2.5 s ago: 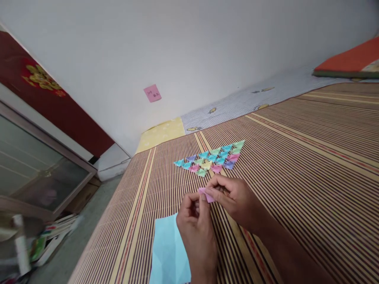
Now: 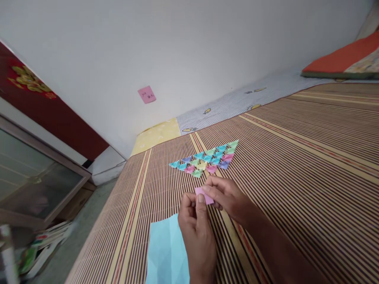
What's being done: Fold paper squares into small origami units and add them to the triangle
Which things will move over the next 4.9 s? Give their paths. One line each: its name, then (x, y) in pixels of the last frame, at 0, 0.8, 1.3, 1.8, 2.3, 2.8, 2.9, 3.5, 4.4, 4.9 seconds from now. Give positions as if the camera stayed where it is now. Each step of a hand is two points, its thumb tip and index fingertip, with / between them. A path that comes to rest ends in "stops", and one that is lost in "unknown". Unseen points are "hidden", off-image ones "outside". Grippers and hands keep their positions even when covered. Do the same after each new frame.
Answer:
small pink origami paper: (204, 195) (208, 204) (203, 188) (200, 188) (198, 193) (198, 195) stops
left hand: (200, 194)/(204, 210) (206, 196)/(208, 214) (203, 193)/(196, 196) (200, 198)/(197, 188) (198, 199)/(193, 189) (194, 198)/(193, 189) (195, 198)/(193, 190) (193, 196)/(193, 197) (194, 194)/(190, 194) (192, 194)/(189, 195)
right hand: (202, 186)/(210, 196) (204, 191)/(212, 205) (203, 179)/(206, 188) (204, 184)/(207, 189) (205, 191)/(200, 187) (204, 195)/(202, 193) (203, 192)/(202, 193) (197, 191)/(205, 200) stops

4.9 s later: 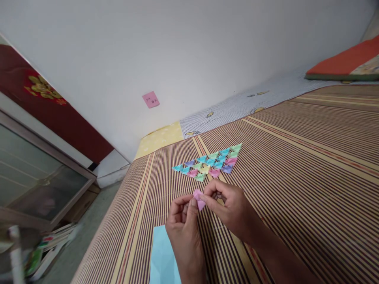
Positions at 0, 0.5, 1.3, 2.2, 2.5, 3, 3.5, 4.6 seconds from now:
left hand: (195, 198)/(192, 199) (196, 198)/(193, 201) (198, 199)/(201, 201) (200, 201)/(198, 204) (196, 200)/(191, 199) (197, 199)/(188, 190) (196, 200)/(196, 198) (196, 198)/(195, 203)
right hand: (199, 194)/(207, 204) (200, 195)/(204, 200) (200, 195)/(203, 205) (203, 199)/(206, 204) (201, 201)/(206, 207) (208, 191)/(205, 197) (208, 193)/(201, 197) (201, 196)/(203, 201)

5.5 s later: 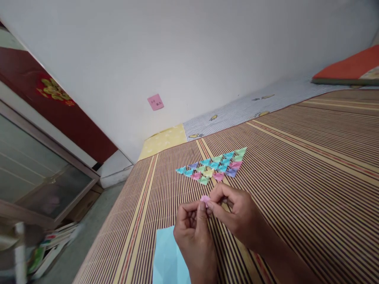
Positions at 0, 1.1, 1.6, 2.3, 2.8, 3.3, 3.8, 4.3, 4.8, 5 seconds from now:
small pink origami paper: (205, 200) (205, 201) (209, 204) (202, 202) (201, 204) (205, 206) (206, 208) (204, 206) stops
left hand: (204, 201)/(202, 207) (205, 202)/(209, 209) (206, 204)/(211, 212) (199, 203)/(204, 207) (198, 205)/(197, 204) (202, 204)/(202, 204) (199, 201)/(202, 206) (195, 202)/(199, 202) (195, 202)/(198, 201) (193, 201)/(194, 201)
right hand: (208, 200)/(213, 209) (207, 199)/(215, 216) (209, 202)/(217, 217) (207, 199)/(210, 213) (208, 201)/(201, 206) (209, 201)/(203, 206) (205, 205)/(200, 208) (210, 200)/(206, 206) (212, 197)/(208, 206) (214, 196)/(211, 204)

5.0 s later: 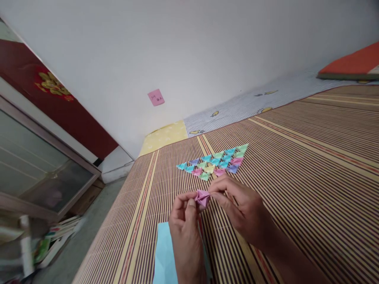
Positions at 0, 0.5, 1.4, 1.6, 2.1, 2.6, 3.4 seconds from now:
small pink origami paper: (203, 199) (201, 197) (199, 195) (198, 194) (200, 195) (208, 204) (210, 206)
left hand: (194, 196)/(195, 196) (196, 195)/(191, 193) (199, 195)/(192, 187) (192, 195)/(192, 188) (203, 194)/(199, 188) (198, 195)/(206, 191) (205, 200)/(208, 191)
right hand: (216, 191)/(212, 199) (216, 192)/(211, 198) (212, 193)/(209, 198) (211, 194)/(206, 198) (209, 194)/(207, 201) (213, 201)/(207, 205) (211, 198)/(210, 205)

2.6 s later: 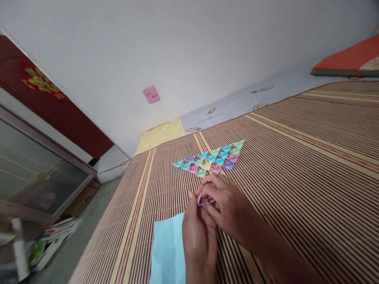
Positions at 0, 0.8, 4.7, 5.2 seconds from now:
small pink origami paper: (204, 201) (206, 203) (189, 202) (189, 201)
left hand: (194, 193)/(203, 188) (202, 197)/(205, 188) (177, 197)/(185, 185) (177, 196)/(185, 184)

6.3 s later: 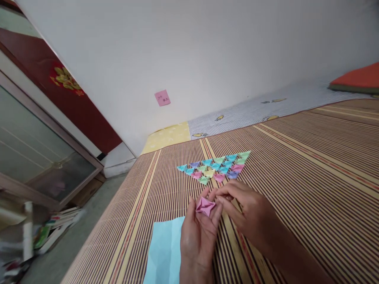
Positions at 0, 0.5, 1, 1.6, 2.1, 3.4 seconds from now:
small pink origami paper: (205, 207) (207, 207) (209, 208) (211, 214) (230, 196) (214, 185)
left hand: (194, 197)/(204, 187) (196, 196)/(207, 189) (198, 197)/(208, 189) (202, 195)/(215, 199) (172, 196)/(181, 189) (172, 196)/(181, 189)
right hand: (222, 196)/(215, 202) (220, 198)/(215, 203) (221, 201)/(223, 209) (216, 209)/(214, 214) (232, 188)/(233, 196) (220, 173)/(219, 174)

